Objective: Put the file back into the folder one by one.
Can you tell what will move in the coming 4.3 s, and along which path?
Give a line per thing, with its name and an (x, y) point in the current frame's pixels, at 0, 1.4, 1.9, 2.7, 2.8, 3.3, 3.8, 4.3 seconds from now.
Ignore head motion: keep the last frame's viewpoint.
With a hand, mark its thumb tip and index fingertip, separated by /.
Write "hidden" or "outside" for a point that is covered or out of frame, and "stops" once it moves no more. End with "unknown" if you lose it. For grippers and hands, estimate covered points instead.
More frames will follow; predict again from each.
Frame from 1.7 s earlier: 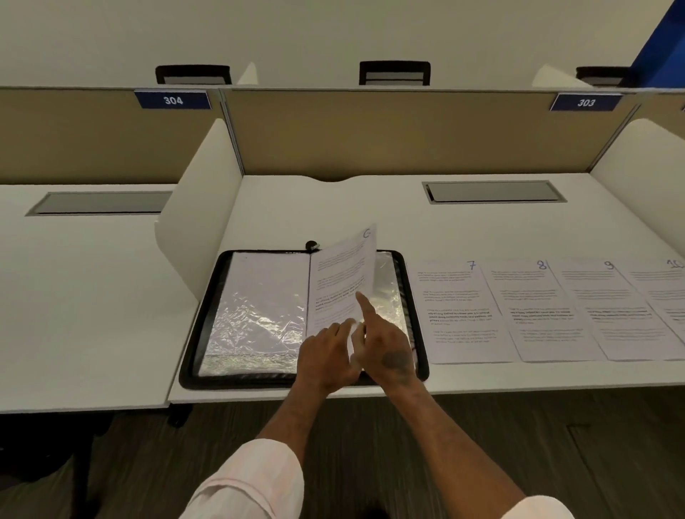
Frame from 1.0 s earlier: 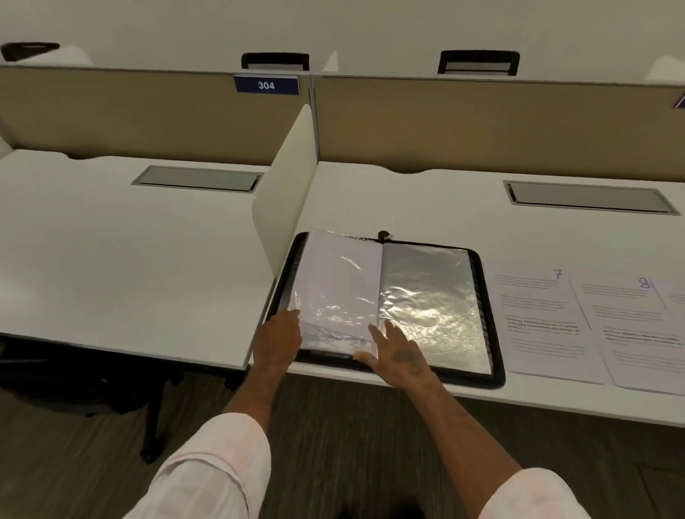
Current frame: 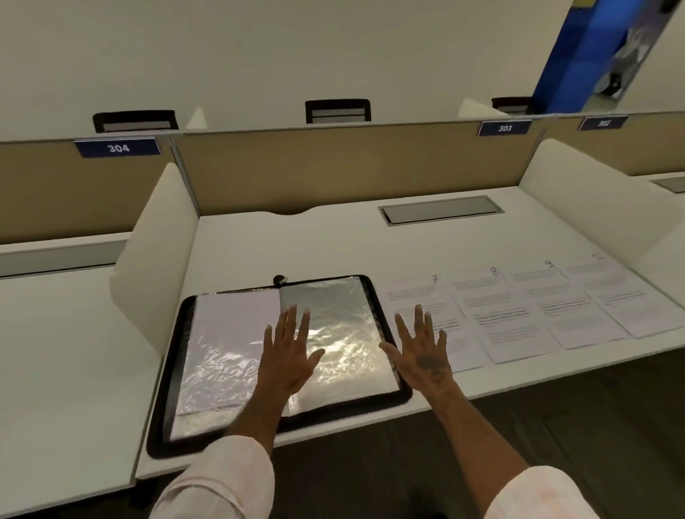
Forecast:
printed sheet numbered 7: (428, 323) (429, 322) (429, 321) (415, 322) (415, 327) (420, 349) (435, 364) (390, 362)
left hand: (323, 348)/(304, 309) (431, 327)/(395, 310) (423, 319)/(402, 309) (400, 315)/(391, 310) (397, 320)/(389, 315) (390, 345)/(384, 352) (414, 355)/(409, 365) (393, 367)/(386, 368)
right hand: (384, 342)/(401, 316) (441, 327)/(446, 330) (443, 352)/(452, 326) (439, 307)/(443, 309) (437, 315)/(437, 314) (446, 336)/(454, 346) (449, 347)/(446, 343) (385, 347)/(390, 366)

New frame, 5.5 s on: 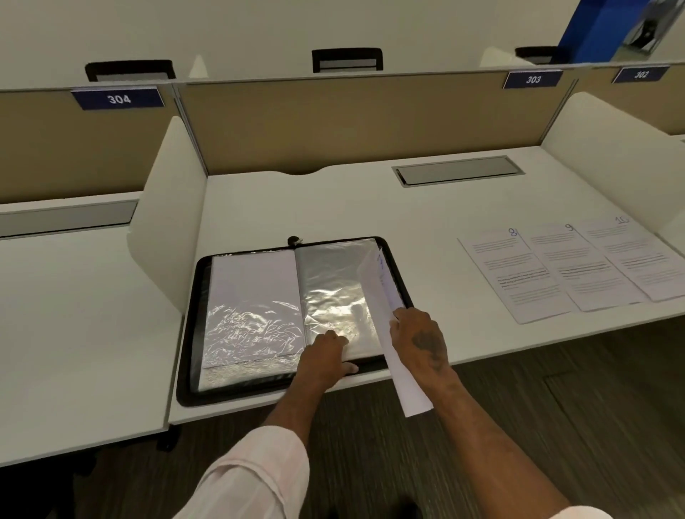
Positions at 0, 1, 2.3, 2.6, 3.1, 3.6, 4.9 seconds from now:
clear plastic sleeve: (339, 300) (341, 299) (355, 298) stops
printed sheet numbered 7: (392, 331) (404, 330) (392, 384) (374, 360) (363, 405) (368, 365) (356, 332)
left hand: (357, 367)/(345, 342) (336, 343)/(342, 347) (341, 334)/(341, 348) (345, 340)/(342, 343) (357, 334)/(352, 332) (357, 348)/(357, 343) (328, 369)/(326, 366)
right hand: (393, 316)/(398, 323) (408, 316)/(411, 316) (401, 413)/(399, 401) (373, 389)/(372, 381) (377, 360)/(378, 349) (388, 339)/(400, 342) (392, 375)/(393, 366)

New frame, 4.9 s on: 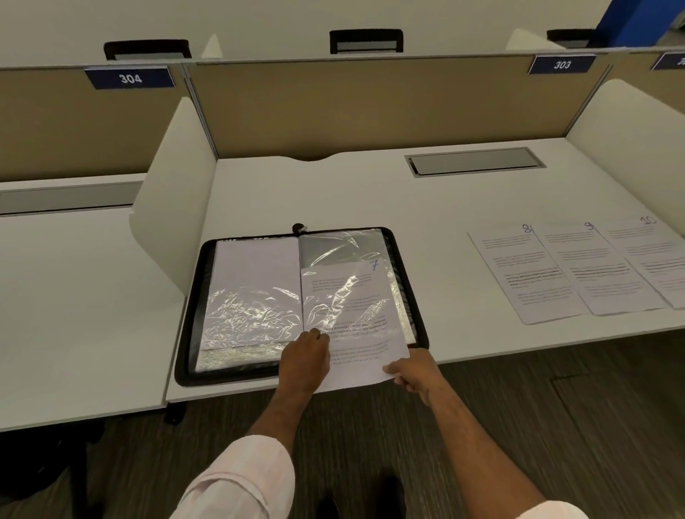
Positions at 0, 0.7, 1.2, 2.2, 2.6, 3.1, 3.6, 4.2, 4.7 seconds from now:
clear plastic sleeve: (354, 290) (350, 289) (350, 290) (299, 266) (260, 297) (250, 302) stops
printed sheet numbered 7: (352, 323) (348, 298) (348, 289) (299, 263) (261, 290) (252, 295) stops
left hand: (323, 358)/(321, 355) (324, 359)/(322, 357) (344, 348)/(337, 337) (298, 314)/(277, 277) (220, 339)/(214, 309) (228, 357)/(216, 343) (308, 305)/(284, 273) (489, 285)/(464, 251) (554, 277)/(510, 252)
right hand: (387, 368)/(389, 360) (387, 333)/(401, 317) (380, 319)/(398, 311) (282, 311)/(269, 281) (276, 337)/(297, 323) (301, 358)/(320, 328) (367, 315)/(383, 284) (573, 304)/(563, 274) (592, 285)/(582, 262)

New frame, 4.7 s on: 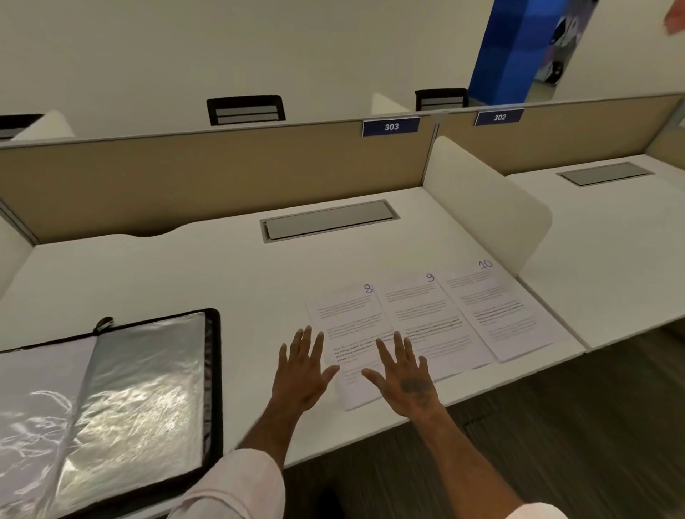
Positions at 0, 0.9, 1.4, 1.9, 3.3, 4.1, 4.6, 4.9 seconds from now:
printed sheet numbered 8: (354, 341) (346, 336) (341, 342) (345, 344) (246, 354) (182, 434) (123, 462) (126, 475)
left hand: (337, 363)/(317, 330) (330, 345)/(311, 330) (323, 341)/(290, 353) (329, 347)/(297, 354) (229, 354)/(222, 360) (163, 409)/(172, 410) (90, 442)/(139, 442) (94, 465)/(100, 457)
right hand: (368, 371)/(383, 334) (332, 346)/(338, 335) (361, 330)/(378, 318) (362, 342)/(380, 328) (250, 337)/(255, 324) (175, 408)/(182, 428) (100, 455)/(117, 464) (108, 460)/(133, 456)

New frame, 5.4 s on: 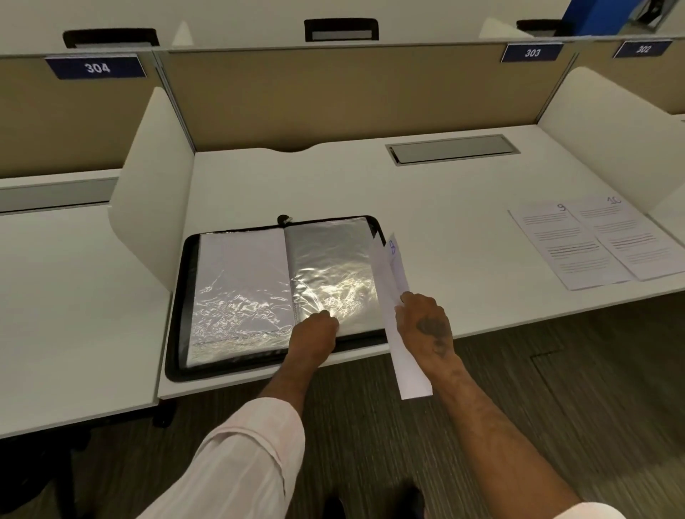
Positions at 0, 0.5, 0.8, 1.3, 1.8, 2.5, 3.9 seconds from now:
printed sheet numbered 8: (398, 317) (395, 317) (368, 357) (378, 356) (368, 341) (364, 381) (345, 320)
left hand: (328, 326)/(329, 330) (331, 321)/(333, 325) (327, 321)/(330, 325) (328, 315)/(332, 323) (328, 315)/(327, 327) (352, 305)/(348, 305) (326, 339)/(325, 337)
right hand: (400, 301)/(404, 306) (398, 311)/(396, 300) (368, 361)/(358, 339) (386, 393)/(380, 375) (367, 368)/(368, 358) (380, 336)/(376, 329) (373, 343)/(375, 335)

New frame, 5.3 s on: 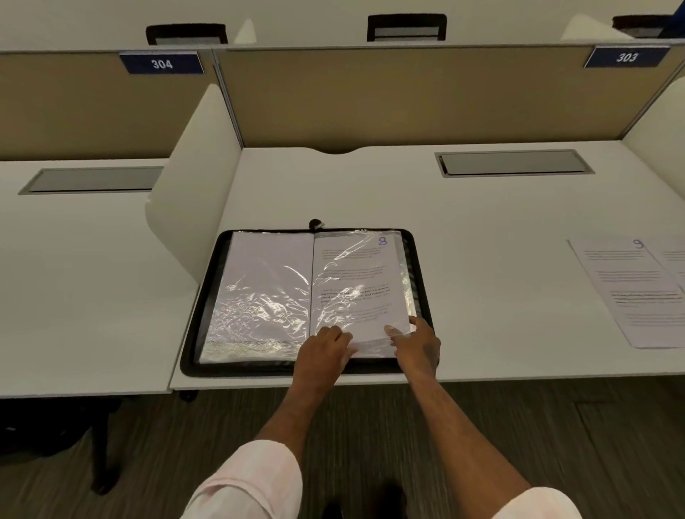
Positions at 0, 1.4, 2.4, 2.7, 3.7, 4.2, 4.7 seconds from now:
clear plastic sleeve: (362, 292) (265, 284) (251, 301) (251, 301) hidden hidden hidden
printed sheet numbered 8: (360, 292) (266, 280) (255, 292) (255, 292) hidden hidden hidden
left hand: (351, 354)/(346, 343) (240, 313)/(214, 277) (259, 345)/(252, 302) (350, 322)/(329, 281) outside/(637, 269) (666, 299)/(621, 275) (626, 282)/(575, 265)
right hand: (389, 326)/(404, 318) (264, 335)/(285, 295) (315, 361)/(337, 322) (386, 333)/(407, 308) outside (658, 305)/(648, 319) (636, 308)/(644, 302)

